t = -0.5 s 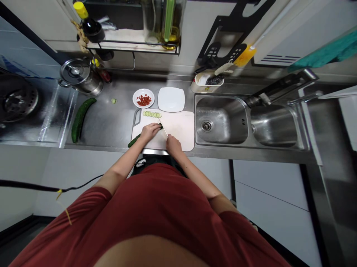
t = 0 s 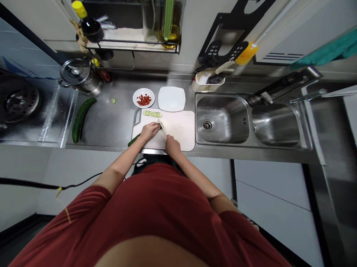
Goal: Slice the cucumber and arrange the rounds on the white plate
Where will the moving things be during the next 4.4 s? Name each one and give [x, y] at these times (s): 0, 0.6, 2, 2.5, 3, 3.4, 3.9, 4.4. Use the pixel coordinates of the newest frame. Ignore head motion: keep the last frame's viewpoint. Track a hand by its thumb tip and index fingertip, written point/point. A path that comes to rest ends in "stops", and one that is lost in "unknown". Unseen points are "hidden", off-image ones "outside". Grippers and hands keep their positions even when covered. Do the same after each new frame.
right hand: [170, 140]/[167, 139] [169, 140]/[167, 139] [168, 138]/[165, 136] [168, 137]/[165, 135] [167, 135]/[164, 133] [168, 137]/[165, 136] stops

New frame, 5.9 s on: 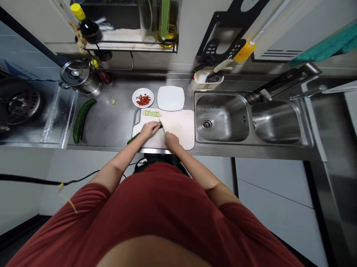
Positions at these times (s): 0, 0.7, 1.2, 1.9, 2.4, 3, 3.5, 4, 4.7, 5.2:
kitchen knife with black handle: [165, 131] [165, 131] [166, 133] [164, 131] [169, 134] [179, 132] [179, 132] [182, 132] [183, 132] [185, 129]
thin cucumber round: hidden hidden hidden hidden hidden [166, 126] [167, 128] [165, 117] [161, 114] [161, 114]
left hand: [159, 127]/[161, 125] [159, 126]/[161, 125] [159, 127]/[161, 125] [159, 127]/[161, 125] [159, 127]/[160, 122] [160, 122]/[161, 119] [167, 127]/[169, 125] [163, 118]/[163, 117] [159, 113]/[160, 113] [151, 111]/[152, 109]
right hand: [169, 138]/[166, 136] [169, 138]/[167, 137] [170, 141]/[168, 140] [168, 138]/[166, 136] [175, 142]/[172, 140] [185, 137]/[182, 128] [186, 136]/[182, 129] [189, 136]/[186, 130] stops

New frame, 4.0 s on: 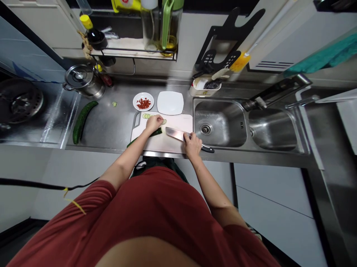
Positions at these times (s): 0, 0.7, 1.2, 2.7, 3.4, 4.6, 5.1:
kitchen knife with black handle: [181, 136] [181, 136] [183, 133] [163, 135] stops
left hand: [162, 121]/[163, 121] [158, 117]/[160, 117] [151, 114]/[152, 113] [158, 130]/[159, 130] stops
right hand: [187, 140]/[185, 134] [188, 142]/[186, 135] [187, 140]/[187, 134] [167, 142]/[165, 141] stops

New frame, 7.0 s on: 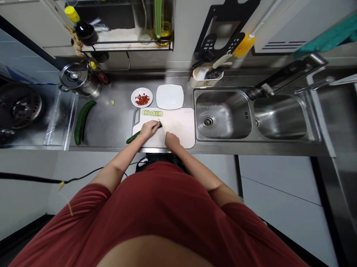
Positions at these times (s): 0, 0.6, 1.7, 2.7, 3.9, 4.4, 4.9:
kitchen knife with black handle: [165, 131] [165, 131] [163, 128] [163, 128] [177, 132] stops
thin cucumber round: hidden hidden hidden hidden [167, 127] [166, 126] [145, 116]
right hand: [169, 138]/[167, 137] [169, 139]/[167, 138] [167, 136]/[166, 135] [168, 136]/[166, 135] [182, 137]/[180, 130] stops

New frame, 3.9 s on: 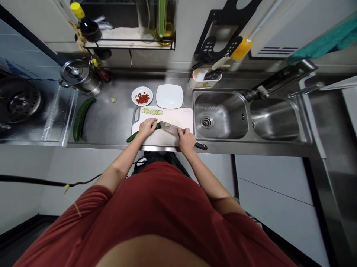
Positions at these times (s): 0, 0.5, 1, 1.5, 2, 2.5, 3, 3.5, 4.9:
kitchen knife with black handle: [176, 131] [175, 131] [174, 130] [175, 129] [176, 129] [173, 126] [168, 127] [168, 128] [164, 126]
thin cucumber round: [167, 125] [166, 124] [145, 114] [128, 106] [114, 99] stops
right hand: [181, 136]/[179, 129] [182, 137]/[179, 128] [180, 135]/[178, 127] [181, 134]/[179, 128] [182, 135]/[181, 129] [175, 131]/[173, 132] [171, 133]/[170, 135] [171, 134]/[170, 135] [169, 134]/[166, 132]

